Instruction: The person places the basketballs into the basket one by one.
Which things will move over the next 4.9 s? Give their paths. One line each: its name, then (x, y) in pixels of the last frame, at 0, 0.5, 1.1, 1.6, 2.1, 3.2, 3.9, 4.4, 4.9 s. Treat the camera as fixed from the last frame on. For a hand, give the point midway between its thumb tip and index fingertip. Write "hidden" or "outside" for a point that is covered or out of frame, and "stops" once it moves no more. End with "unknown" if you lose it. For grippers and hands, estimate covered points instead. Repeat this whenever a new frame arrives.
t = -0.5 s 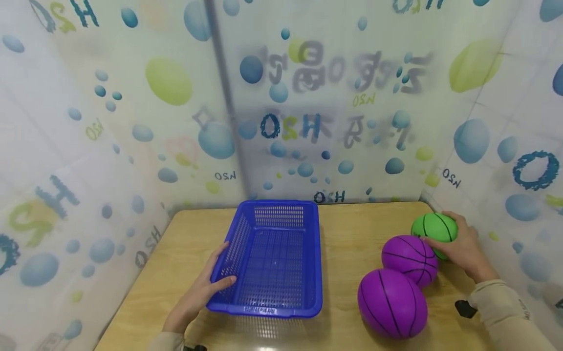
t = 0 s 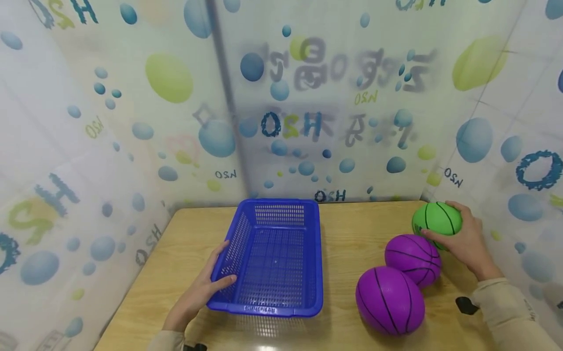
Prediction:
green basketball: (437, 224) (428, 207) (398, 195) (353, 197) (319, 200) (290, 245) stops
right hand: (432, 215) (425, 197) (396, 186) (349, 189) (315, 194) (286, 238) (286, 238) (291, 230) (301, 219)

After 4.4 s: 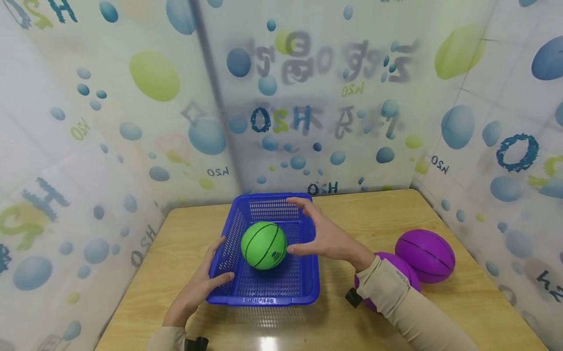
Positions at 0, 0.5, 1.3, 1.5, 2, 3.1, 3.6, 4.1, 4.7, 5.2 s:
smaller purple basketball: (425, 255) (425, 255) (425, 255) (425, 255) (425, 255) (425, 255) (418, 253) (423, 247) (423, 248) (423, 234)
right hand: (284, 223) (293, 212) (368, 170) (392, 162) (429, 164) (420, 225) (420, 238) (423, 240) (423, 240) (425, 232)

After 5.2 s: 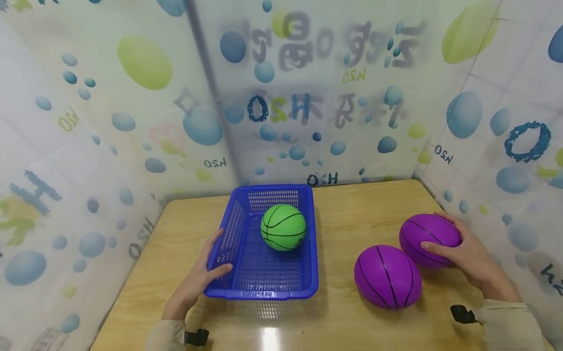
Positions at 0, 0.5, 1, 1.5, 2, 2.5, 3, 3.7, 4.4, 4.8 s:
smaller purple basketball: (430, 241) (428, 213) (422, 178) (396, 171) (344, 170) (294, 170) (272, 198) (279, 246) (269, 270) (269, 270)
right hand: (427, 225) (426, 199) (420, 166) (392, 158) (335, 158) (286, 159) (268, 185) (271, 229) (282, 218) (285, 214)

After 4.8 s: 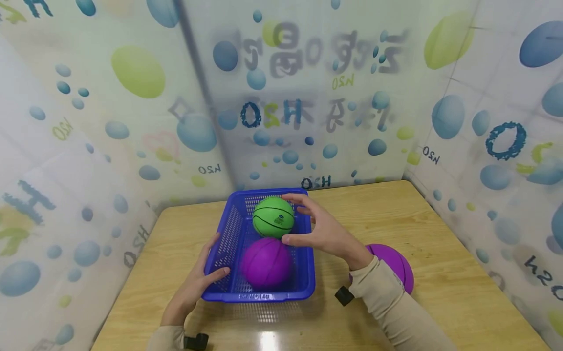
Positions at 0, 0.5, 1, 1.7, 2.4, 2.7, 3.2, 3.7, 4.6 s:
larger purple basketball: (388, 268) (388, 268) (388, 268) (388, 268) (388, 268) (388, 268) (388, 268) (381, 282) (381, 281)
right hand: (280, 216) (286, 212) (290, 210) (330, 189) (384, 204) (387, 220) (385, 244) (375, 261) (376, 263)

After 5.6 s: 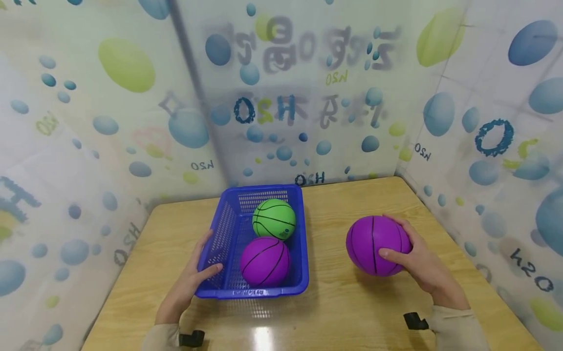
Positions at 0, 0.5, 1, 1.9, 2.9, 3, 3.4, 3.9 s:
larger purple basketball: (378, 246) (376, 193) (357, 180) (273, 177) (236, 205) (236, 207) (232, 225) (232, 225)
right hand: (378, 232) (379, 182) (358, 170) (271, 165) (229, 192) (230, 194) (239, 192) (244, 192)

